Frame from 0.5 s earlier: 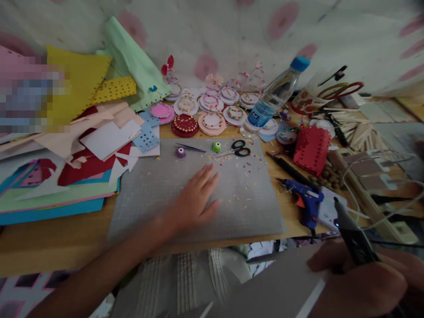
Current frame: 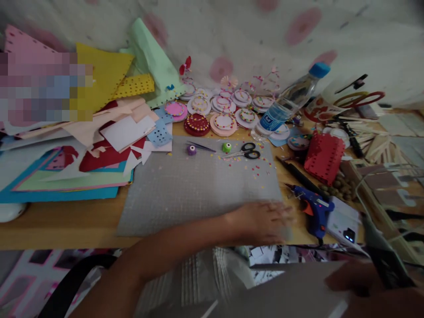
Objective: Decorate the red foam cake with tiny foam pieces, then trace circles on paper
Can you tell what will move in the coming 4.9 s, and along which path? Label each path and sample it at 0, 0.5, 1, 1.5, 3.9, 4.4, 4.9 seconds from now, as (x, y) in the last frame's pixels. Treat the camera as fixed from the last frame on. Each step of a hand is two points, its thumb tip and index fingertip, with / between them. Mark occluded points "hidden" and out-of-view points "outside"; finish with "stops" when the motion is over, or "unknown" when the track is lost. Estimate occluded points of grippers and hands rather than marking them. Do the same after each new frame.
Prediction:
white paper sheet with cut-outs: hidden (214, 221) (195, 210) (196, 212) (200, 214) (201, 211) (195, 213)
black marker with green end: hidden (283, 209) (237, 188) (273, 215) (244, 189) (276, 192) (241, 195)
left hand: (282, 242)/(290, 218) (113, 245)/(136, 229) (156, 278)/(162, 243) (143, 274)/(161, 244) (154, 257)/(162, 241) (157, 259)/(161, 239) (155, 269)/(160, 252)

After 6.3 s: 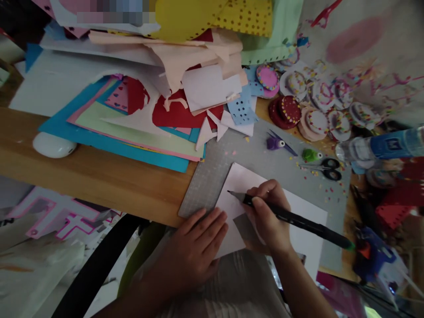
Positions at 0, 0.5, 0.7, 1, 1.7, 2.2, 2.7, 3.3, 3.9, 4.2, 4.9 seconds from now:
white paper sheet with cut-outs: (255, 185) (256, 190) (255, 189) (257, 211) (261, 229) (258, 226) (256, 219) (253, 227) (247, 233) stops
black marker with green end: (290, 218) (292, 229) (292, 226) (317, 214) (320, 232) (321, 231) (318, 224) (315, 237) (286, 223) (281, 224) (292, 228)
left hand: (223, 255)/(228, 228) (221, 254)/(226, 230) (221, 256)/(225, 235) (221, 260)/(225, 245) (224, 291)/(228, 275) (219, 278)/(233, 248) (223, 272)/(234, 232) (224, 285)/(232, 241) (223, 286)/(231, 241) (220, 281)/(230, 241) (214, 276)/(230, 240)
right hand: (253, 198)/(259, 201) (249, 203)/(262, 215) (250, 203)/(261, 213) (283, 187)/(291, 202) (287, 205)/(291, 216) (289, 202)/(293, 215) (285, 196)/(289, 208) (281, 206)/(285, 219) (246, 202)/(256, 213) (241, 203)/(252, 213) (251, 196)/(263, 208)

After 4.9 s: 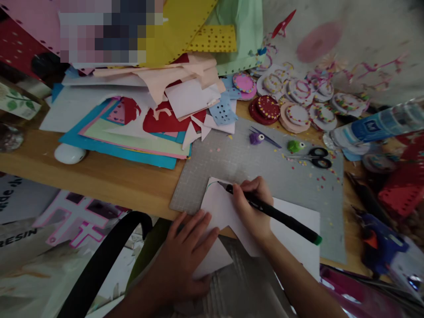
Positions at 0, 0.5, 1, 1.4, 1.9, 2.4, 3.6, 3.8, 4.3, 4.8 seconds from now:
white paper sheet with cut-outs: (238, 226) (262, 191) (276, 191) stops
black marker with green end: (269, 210) (339, 191) (311, 162) (308, 165) (306, 165) (299, 168) stops
left hand: (206, 266)/(219, 229) (221, 229)/(231, 221) (245, 191)/(252, 201) (241, 117)/(229, 135) (228, 114)/(217, 131) stops
right hand: (233, 186)/(244, 196) (302, 160)/(307, 167) (290, 149)/(292, 158) (287, 150)/(293, 165) (282, 151)/(290, 165) (275, 155)/(283, 166) (269, 158)/(280, 168) (270, 160)/(282, 169) (269, 161)/(280, 170) (268, 168)/(285, 171)

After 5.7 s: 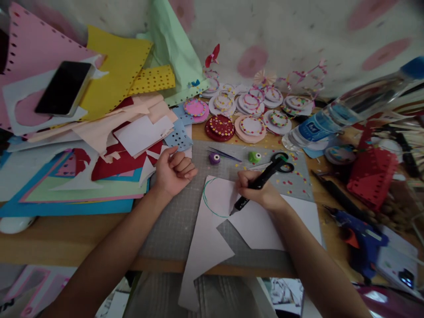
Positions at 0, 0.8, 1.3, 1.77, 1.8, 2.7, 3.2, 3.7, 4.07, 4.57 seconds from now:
white paper sheet with cut-outs: (244, 219) (244, 219) (244, 212) (245, 212) (245, 212) (233, 205) stops
black marker with green end: (257, 184) (265, 196) (329, 267) (334, 266) (335, 266) (211, 229) (210, 228) (219, 230) (225, 235) (234, 241)
left hand: (179, 147)/(168, 167) (175, 148)/(166, 168) (171, 147)/(164, 167) (169, 147)/(163, 167) (169, 147)/(163, 167) (160, 143)/(156, 166) stops
right hand: (235, 190)/(251, 188) (247, 183)/(246, 188) (311, 231)/(325, 232) unknown

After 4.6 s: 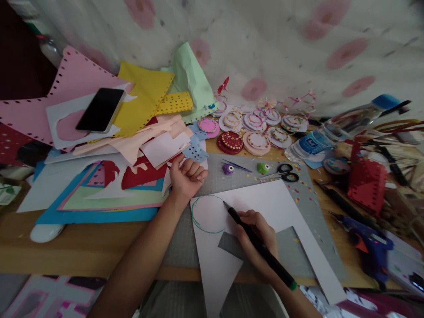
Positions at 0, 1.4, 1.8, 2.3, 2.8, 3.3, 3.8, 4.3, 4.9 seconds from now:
black marker with green end: (258, 244) hidden (328, 235) (333, 237) (332, 239) (330, 238) (325, 236) (318, 234) (258, 225)
red foam cake: (230, 142) (230, 142) (233, 138) (232, 135) (217, 219) (217, 216) (216, 215) (213, 216) (212, 216)
left hand: (185, 154)/(181, 174) (225, 150)/(220, 153) (236, 152)/(229, 131) (238, 148)/(228, 124) (213, 240)/(215, 201) (217, 232)/(212, 199) (218, 232)/(210, 198) (214, 261)/(216, 246) (211, 260)/(217, 240)

